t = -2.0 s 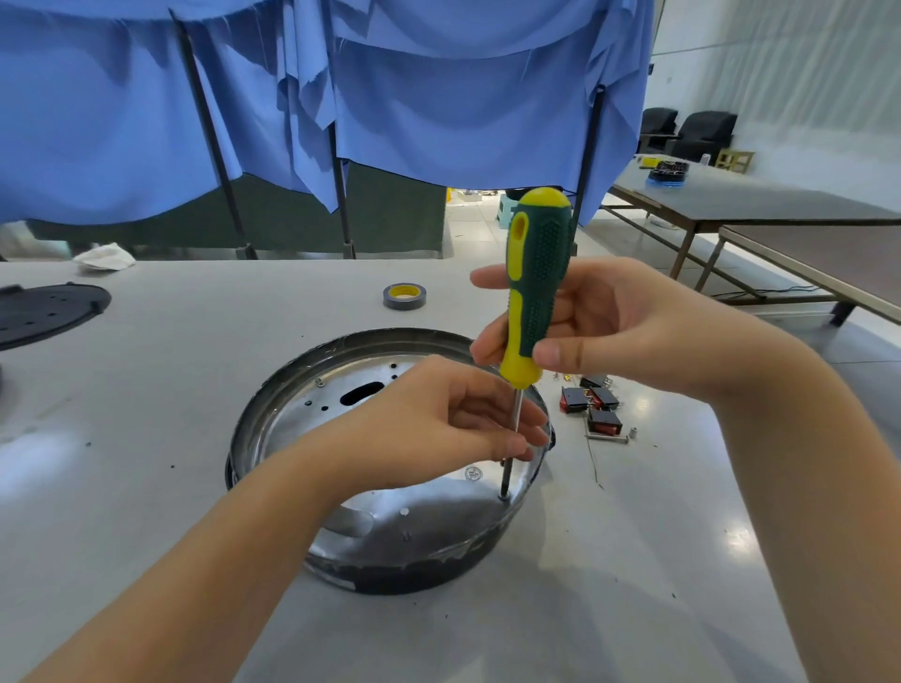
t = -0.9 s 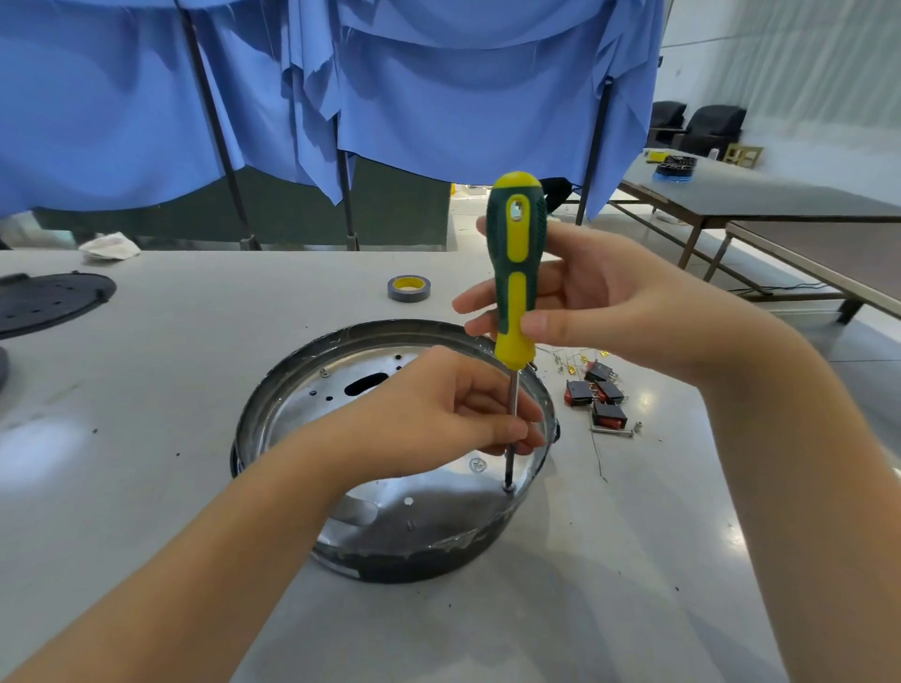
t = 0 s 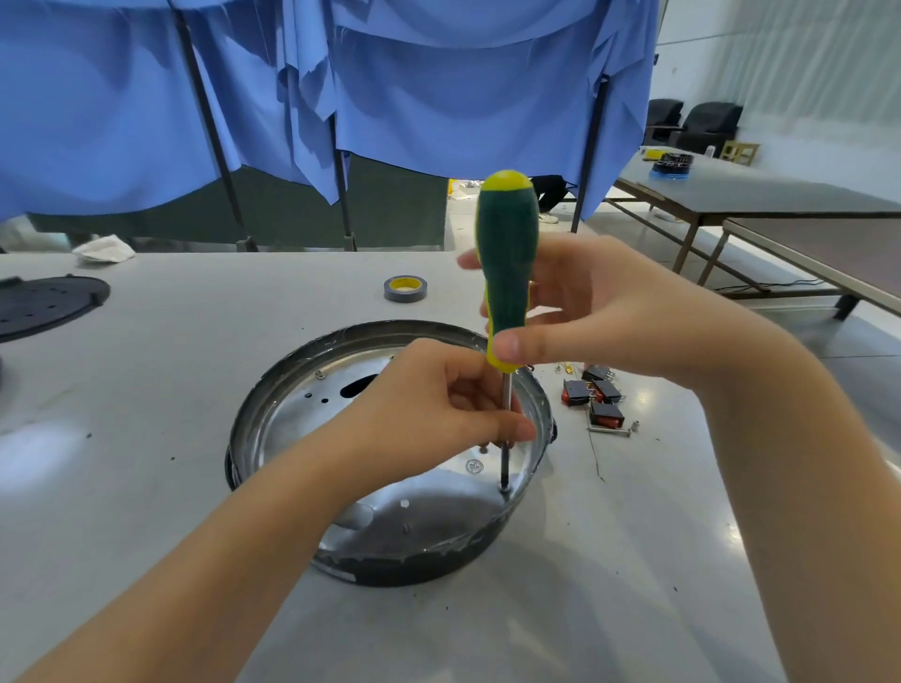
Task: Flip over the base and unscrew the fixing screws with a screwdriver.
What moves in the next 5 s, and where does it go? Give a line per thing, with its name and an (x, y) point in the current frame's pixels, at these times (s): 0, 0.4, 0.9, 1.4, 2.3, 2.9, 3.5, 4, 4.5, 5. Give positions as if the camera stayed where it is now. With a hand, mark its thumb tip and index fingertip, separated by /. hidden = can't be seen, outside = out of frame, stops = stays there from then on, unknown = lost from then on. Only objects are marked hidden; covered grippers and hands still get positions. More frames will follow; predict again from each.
green and yellow screwdriver: (507, 327) (511, 325) (516, 326) (514, 327) (527, 327) (513, 326) (520, 324) (513, 325) (504, 309) (448, 281)
left hand: (529, 433)/(515, 425) (535, 434)/(514, 422) (524, 427)/(526, 422) (538, 429)/(529, 415) (547, 444)/(511, 428) (540, 452)/(516, 436) (519, 425)/(541, 417) (540, 426)/(521, 417) (522, 397)/(516, 402) (466, 332)/(471, 346)
right hand: (491, 355)/(459, 278) (480, 351)/(467, 289) (504, 358)/(467, 254) (516, 348)/(476, 253) (525, 352)/(479, 253) (515, 366)/(483, 292) (531, 350)/(479, 266) (509, 345)/(477, 276) (517, 327)/(473, 257) (476, 448)/(497, 432)

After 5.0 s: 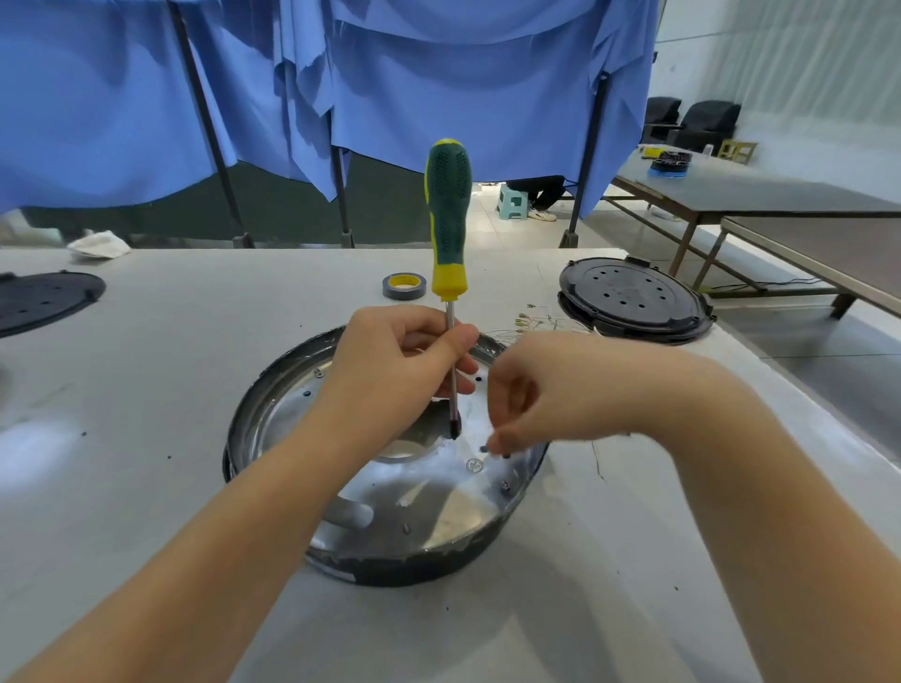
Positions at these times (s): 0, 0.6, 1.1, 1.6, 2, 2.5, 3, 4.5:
green and yellow screwdriver: (449, 279) (454, 294) (467, 304) (480, 314) (480, 316) (482, 321) (482, 299) (597, 334)
round black and metal cooker base: (387, 448) (387, 448) (387, 448) (387, 448) (387, 448) (387, 448) (387, 448) (370, 399)
long silver screw: (507, 490) (503, 496) (558, 431) (605, 376) (616, 414) (608, 431) stops
left hand: (468, 330)/(472, 345) (462, 333)/(471, 346) (441, 324)/(464, 351) (456, 323)/(469, 362) (458, 327)/(466, 365) (462, 329)/(468, 368) (459, 322)/(472, 354) (465, 392)/(424, 385)
right hand: (477, 447)/(499, 431) (477, 483)/(499, 472) (497, 439)/(496, 444) (616, 361)/(610, 357) (636, 409)/(636, 413) (615, 423)/(626, 425) (494, 270)/(470, 295) (527, 296)/(548, 307)

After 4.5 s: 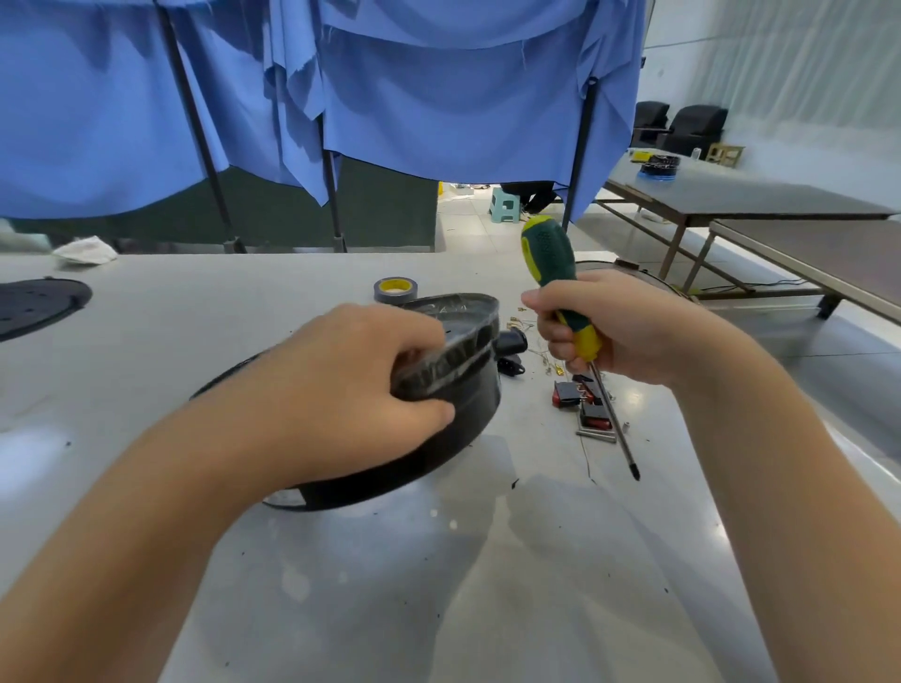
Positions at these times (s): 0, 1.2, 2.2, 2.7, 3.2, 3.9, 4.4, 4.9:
green and yellow screwdriver: (586, 338) (496, 377) (499, 335) (503, 345) (505, 347) (539, 358) (526, 393) (508, 398)
round black and metal cooker base: (359, 406) (342, 341) (343, 339) (356, 332) (360, 332) (390, 333) (343, 343) (342, 336)
left hand: (454, 398)/(412, 391) (389, 262)/(348, 272) (388, 258)/(345, 267) (395, 256)/(354, 267) (393, 253)/(355, 266) (420, 276)/(376, 288) (444, 358)/(420, 357) (440, 339)/(416, 339)
right hand: (516, 300)/(537, 311) (435, 321)/(430, 332) (435, 308)/(435, 317) (441, 301)/(434, 308) (441, 304)/(436, 307) (468, 317)/(464, 322) (462, 354)/(466, 357) (459, 343)/(455, 344)

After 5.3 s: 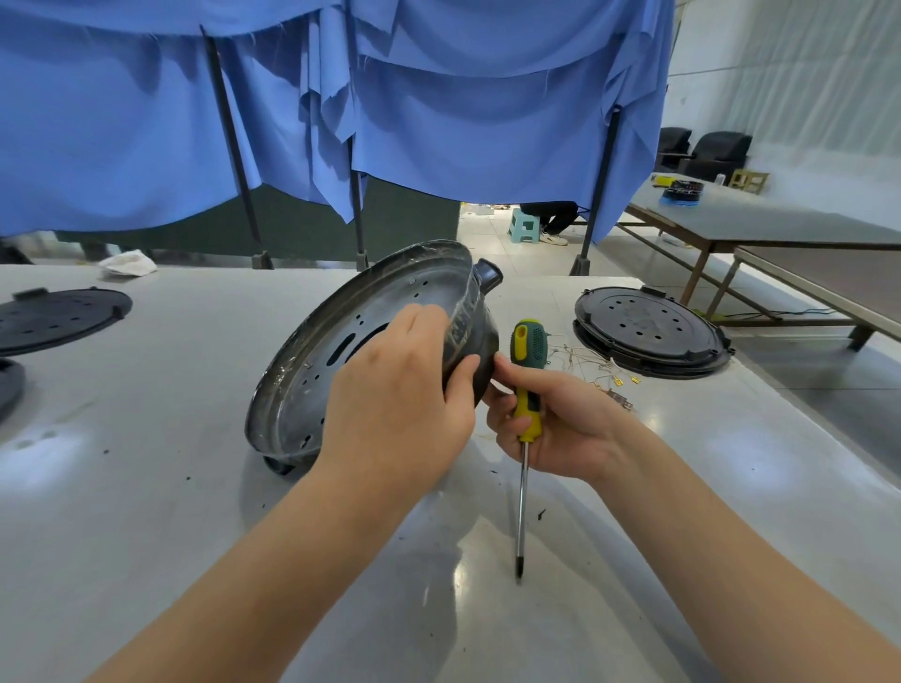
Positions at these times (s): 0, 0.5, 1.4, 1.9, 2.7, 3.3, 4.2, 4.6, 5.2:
green and yellow screwdriver: (528, 428) (538, 430) (602, 379) (614, 330) (571, 379) (583, 386) (643, 330) (600, 419) (588, 474)
round black and metal cooker base: (373, 360) (369, 359) (400, 400) (433, 462) (437, 465) (436, 465) (433, 461) (428, 442) (416, 455)
left hand: (467, 355)/(442, 357) (462, 364)/(437, 366) (505, 426)/(477, 428) (542, 560)/(508, 536) (488, 573)/(464, 550) (481, 570)/(462, 546) (569, 539)/(557, 489) (490, 513)/(555, 493) (518, 560)/(520, 532)
right hand: (487, 368)/(477, 368) (487, 369)/(485, 373) (554, 312)/(571, 334) (596, 223)/(601, 274) (530, 332)/(543, 362) (543, 390)/(538, 372) (590, 248)/(602, 286) (522, 380)/(538, 409) (501, 440)/(524, 464)

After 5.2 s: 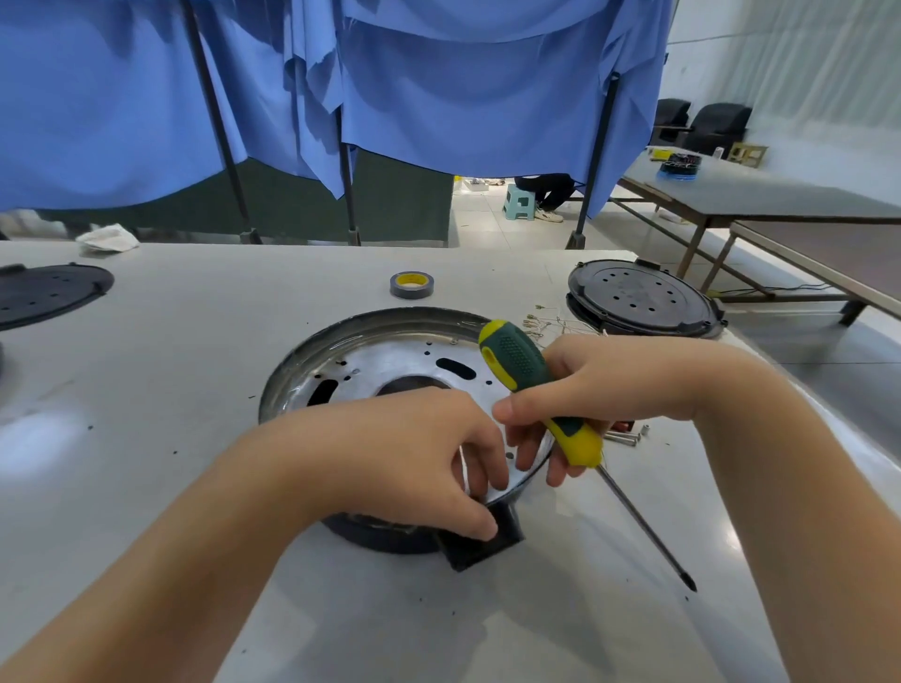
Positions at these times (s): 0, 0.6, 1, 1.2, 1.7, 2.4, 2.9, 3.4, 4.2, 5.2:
green and yellow screwdriver: (577, 441) (576, 451) (597, 320) (606, 277) (555, 322) (539, 320) (540, 322) (537, 321) (533, 325) (548, 322)
left hand: (506, 524)/(509, 498) (478, 530)/(473, 504) (511, 468)/(514, 405) (508, 474)/(518, 391) (508, 475)/(516, 409) (505, 475)/(514, 408) (505, 476)/(513, 412) (532, 394)/(546, 390) (547, 405)/(559, 417) (534, 396)/(557, 404)
right hand: (490, 408)/(514, 432) (492, 425)/(509, 445) (569, 222)/(549, 282) (603, 179)/(583, 238) (524, 241)/(518, 286) (475, 258)/(518, 297) (484, 282)/(501, 319) (500, 224)/(516, 222) (511, 215)/(502, 221) (524, 193)/(523, 219)

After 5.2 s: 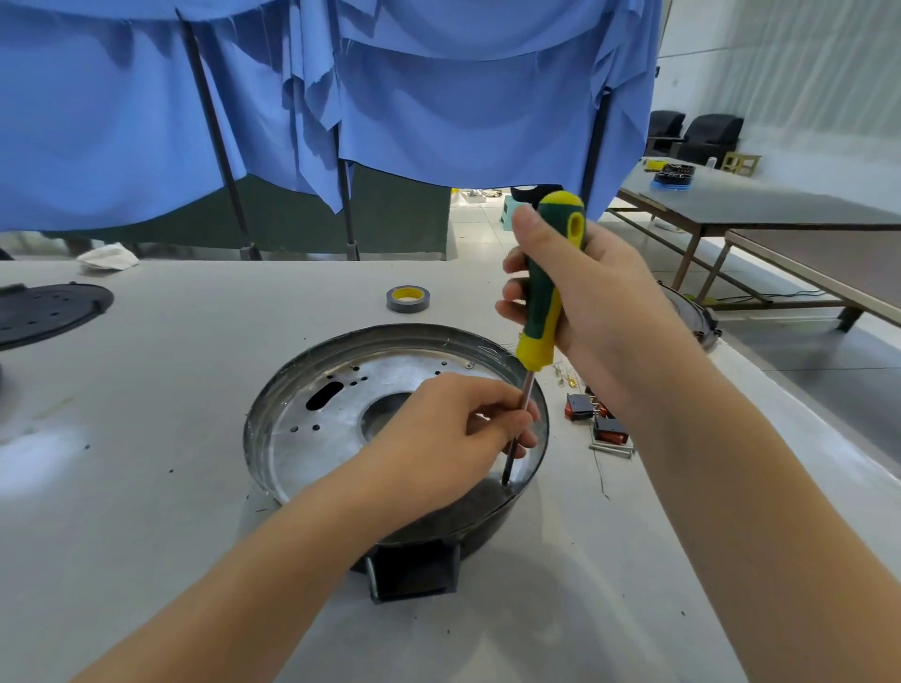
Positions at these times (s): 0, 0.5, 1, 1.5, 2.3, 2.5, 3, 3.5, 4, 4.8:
green and yellow screwdriver: (538, 338) (547, 342) (533, 338) (540, 349) (554, 347) (558, 345) (528, 340) (528, 341) (519, 340) (519, 338)
left hand: (527, 411)/(549, 419) (537, 425)/(553, 428) (535, 420)/(541, 432) (555, 445)/(524, 447) (548, 439)/(550, 435) (534, 428)/(555, 417) (522, 421)/(540, 410) (533, 428)/(530, 426) (537, 428)/(518, 425) (522, 403)/(549, 389)
right hand: (511, 214)/(511, 239) (507, 241)/(540, 273) (498, 225)/(505, 244) (495, 261)/(534, 296) (498, 293)/(545, 304) (503, 288)/(547, 302) (494, 325)/(506, 282) (528, 337)/(494, 269) (508, 336)/(499, 256) (525, 321)/(494, 241)

